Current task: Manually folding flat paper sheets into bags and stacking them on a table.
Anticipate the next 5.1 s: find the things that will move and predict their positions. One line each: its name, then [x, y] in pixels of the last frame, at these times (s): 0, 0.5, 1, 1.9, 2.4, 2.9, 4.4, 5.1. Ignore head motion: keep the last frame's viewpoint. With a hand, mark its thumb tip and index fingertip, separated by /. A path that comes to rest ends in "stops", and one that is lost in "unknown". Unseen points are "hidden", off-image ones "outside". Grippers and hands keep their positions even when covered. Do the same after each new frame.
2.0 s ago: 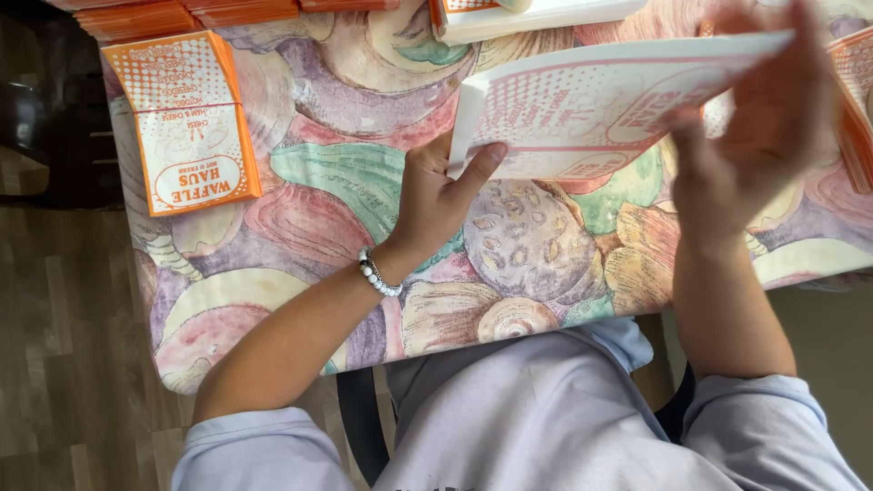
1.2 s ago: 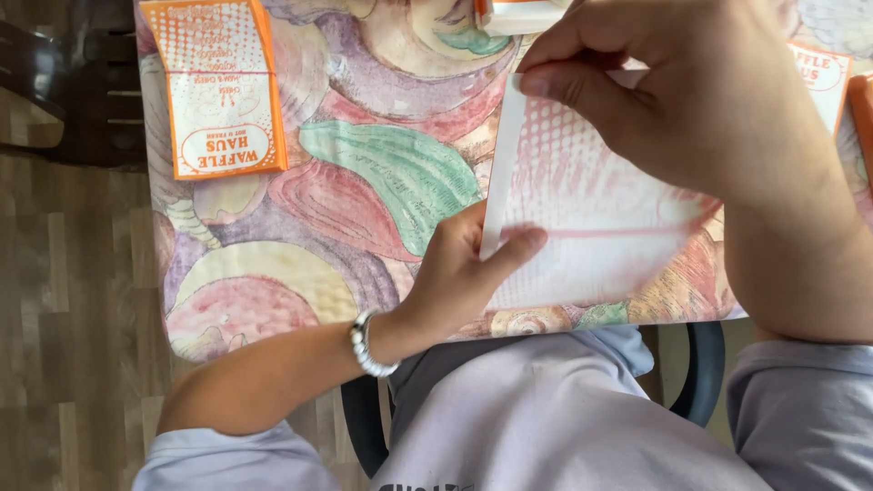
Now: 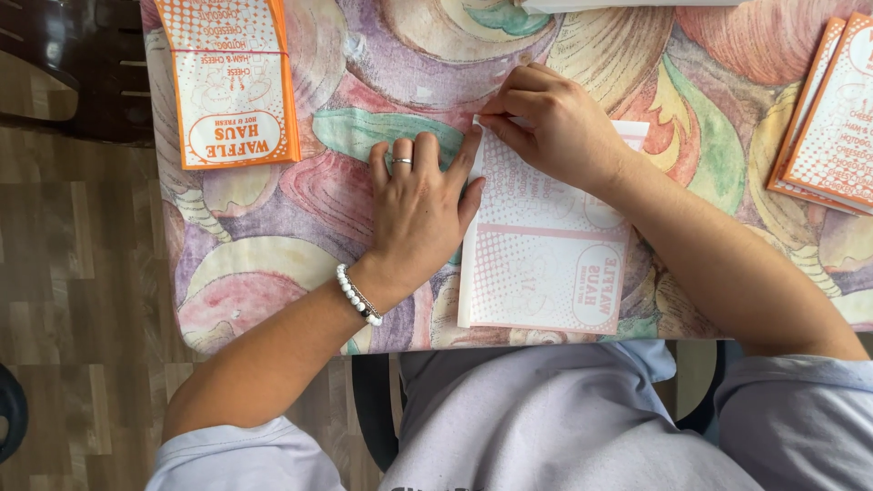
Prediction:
left hand: [482, 180]/[478, 128] [484, 178]/[472, 121] [479, 182]/[474, 129] [475, 172]/[498, 116] [481, 160]/[511, 118] [480, 167]/[509, 127] [506, 174]/[528, 121] [507, 176]/[535, 126]
right hand: [482, 116]/[482, 114] [484, 126]/[482, 125] [502, 140]/[515, 148] [515, 144]/[502, 146] [654, 117]/[623, 134] [626, 149]/[607, 148] [624, 156]/[571, 131] [616, 160]/[582, 139]

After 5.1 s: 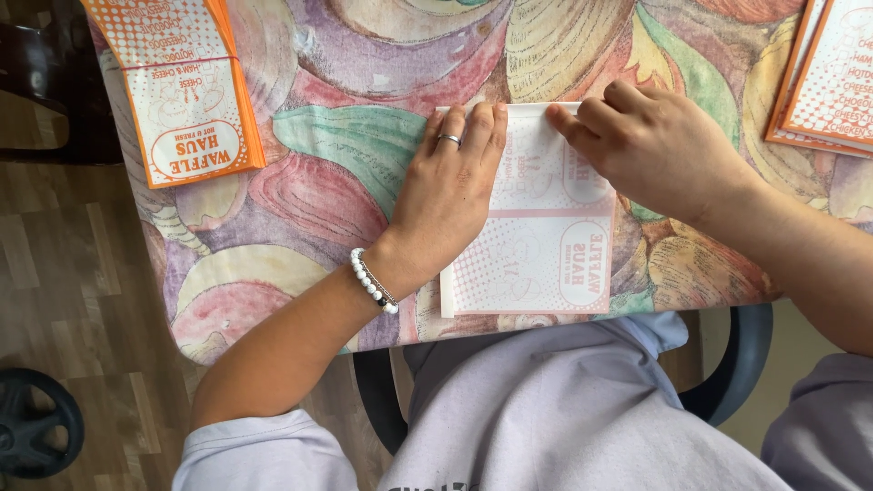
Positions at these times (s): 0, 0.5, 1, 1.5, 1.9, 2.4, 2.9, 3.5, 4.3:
orange and white Waffle Haus paper bag sheet: [529, 213] [529, 211] [527, 213] [529, 213] [528, 214] [531, 212] [529, 208] [528, 207] [614, 150]
left hand: [478, 158]/[500, 102] [477, 157]/[503, 103] [475, 159]/[501, 105] [476, 156]/[512, 104] [481, 150]/[523, 103] [490, 159]/[522, 101] [457, 130]/[484, 106] [496, 140]/[485, 112] [580, 110]/[547, 51]
right hand: [594, 128]/[555, 109] [607, 127]/[578, 115] [602, 131]/[582, 120] [596, 121]/[563, 103] [598, 117]/[567, 105] [669, 95]/[650, 93] [613, 121]/[608, 123] [601, 114]/[586, 125] [657, 123]/[682, 47]

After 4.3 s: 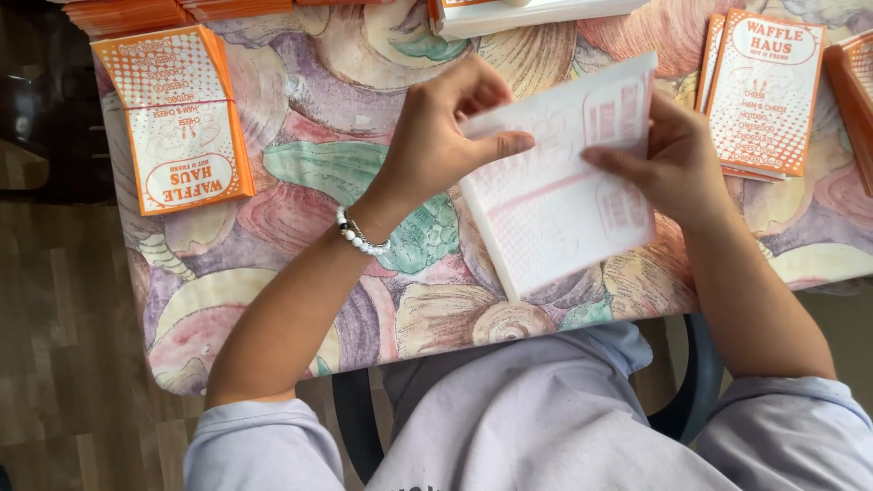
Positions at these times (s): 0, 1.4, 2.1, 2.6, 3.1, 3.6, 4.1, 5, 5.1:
orange and white Waffle Haus paper bag sheet: [562, 177] [581, 154] [582, 146] [572, 145] [573, 141] [568, 145] [541, 146] [542, 159] [544, 159]
left hand: [530, 142]/[501, 97] [496, 110]/[490, 99] [530, 139]/[493, 77] [512, 119]/[508, 85] [513, 124]/[516, 104] [514, 125]/[516, 111] [500, 113]/[500, 103] [487, 114]/[488, 114] [490, 114]/[492, 114]
right hand: [596, 156]/[609, 97] [641, 126]/[640, 128] [582, 123]/[646, 32] [582, 131]/[620, 78] [583, 129]/[617, 117] [580, 132]/[613, 121] [609, 143]/[647, 118] [636, 147]/[681, 67] [640, 140]/[668, 86]

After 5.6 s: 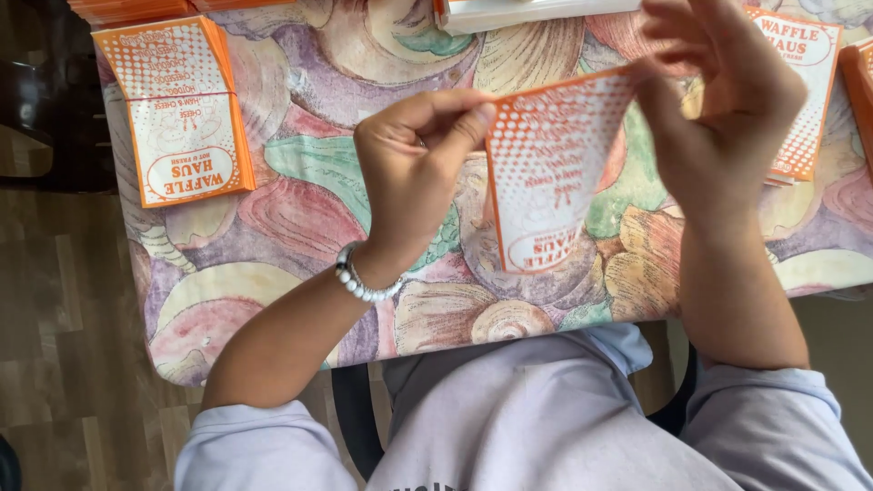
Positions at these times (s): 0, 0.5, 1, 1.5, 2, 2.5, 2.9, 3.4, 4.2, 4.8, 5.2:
orange and white Waffle Haus paper bag sheet: [552, 170] [534, 100] [534, 170] [538, 176] [540, 176] [538, 178] [530, 178] [530, 171] [531, 219] [713, 124] [787, 112]
left hand: [488, 108]/[488, 99] [460, 126]/[456, 118] [472, 210]/[488, 171] [472, 220]/[486, 176] [478, 230]/[486, 174] [475, 232]/[483, 175] [474, 230]/[480, 175] [475, 231]/[488, 172] [502, 189]/[482, 196] [562, 197]/[547, 86] [480, 138]/[435, 35]
right hand: [632, 65]/[667, 9] [488, 132]/[496, 137] [507, 225]/[509, 223] [537, 224]/[534, 226] [583, 215]/[560, 209] [562, 191]/[547, 172] [537, 141]/[522, 135] [565, 210]/[557, 201] [555, 197]/[561, 185] [737, 111]/[827, 42] outside

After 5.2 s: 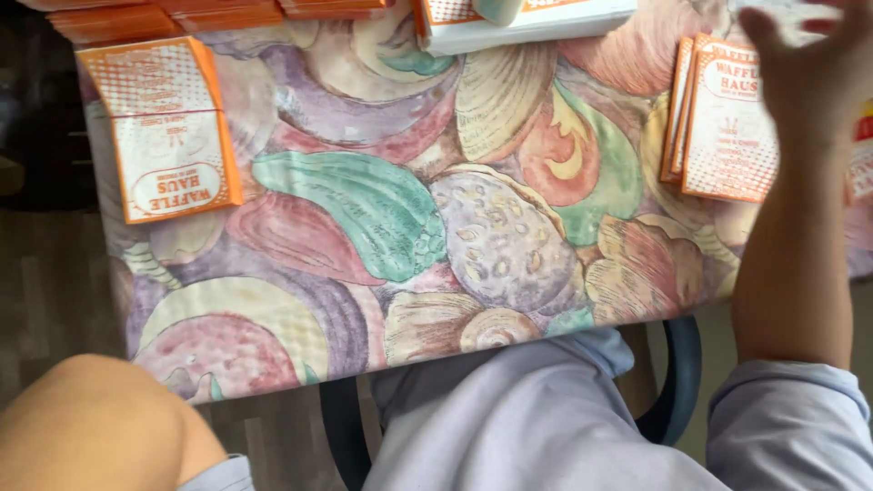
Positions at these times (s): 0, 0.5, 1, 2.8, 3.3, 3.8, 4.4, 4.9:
orange and white Waffle Haus paper bag sheet: [543, 7] [543, 7] outside outside [498, 5] [523, 34] [532, 95] [536, 88]
white glue bottle with green cap: [499, 11] [499, 11] [499, 11] outside outside hidden hidden hidden
left hand: [471, 157]/[429, 64] [428, 48]/outside outside outside unknown
right hand: [746, 10]/outside [478, 31]/[462, 40] [462, 14]/[469, 29] outside outside [587, 21]/outside [578, 87]/[612, 68] [572, 97]/[603, 85]

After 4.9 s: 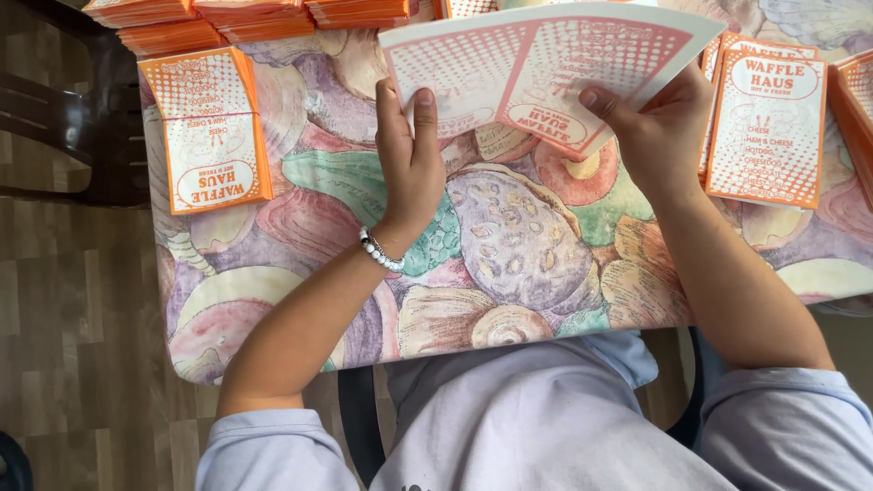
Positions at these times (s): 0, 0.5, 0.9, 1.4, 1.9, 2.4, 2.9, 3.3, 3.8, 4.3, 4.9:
orange and white Waffle Haus paper bag sheet: [532, 75] [522, 81] [514, 134] [522, 222] [524, 217] [523, 215] [524, 215] [523, 214] [521, 215] stops
left hand: [424, 96]/[424, 108] [427, 103]/[425, 88] [440, 152]/[425, 187] [452, 156]/[455, 127] [444, 152]/[444, 150] [444, 154]/[447, 144] [440, 144]/[449, 141] [443, 148]/[440, 147] [435, 152]/[438, 147] [437, 158]/[455, 152] [452, 156]/[429, 166]
right hand: [581, 91]/[613, 78] [551, 67]/outside [548, 60]/[564, 75] [504, 151]/[500, 149] [523, 139]/[500, 139] [532, 137]/[503, 138] [535, 140]/[502, 135] [533, 142]/[500, 135] [555, 131]/[520, 137] [546, 159]/[500, 148] [527, 174]/[495, 148]

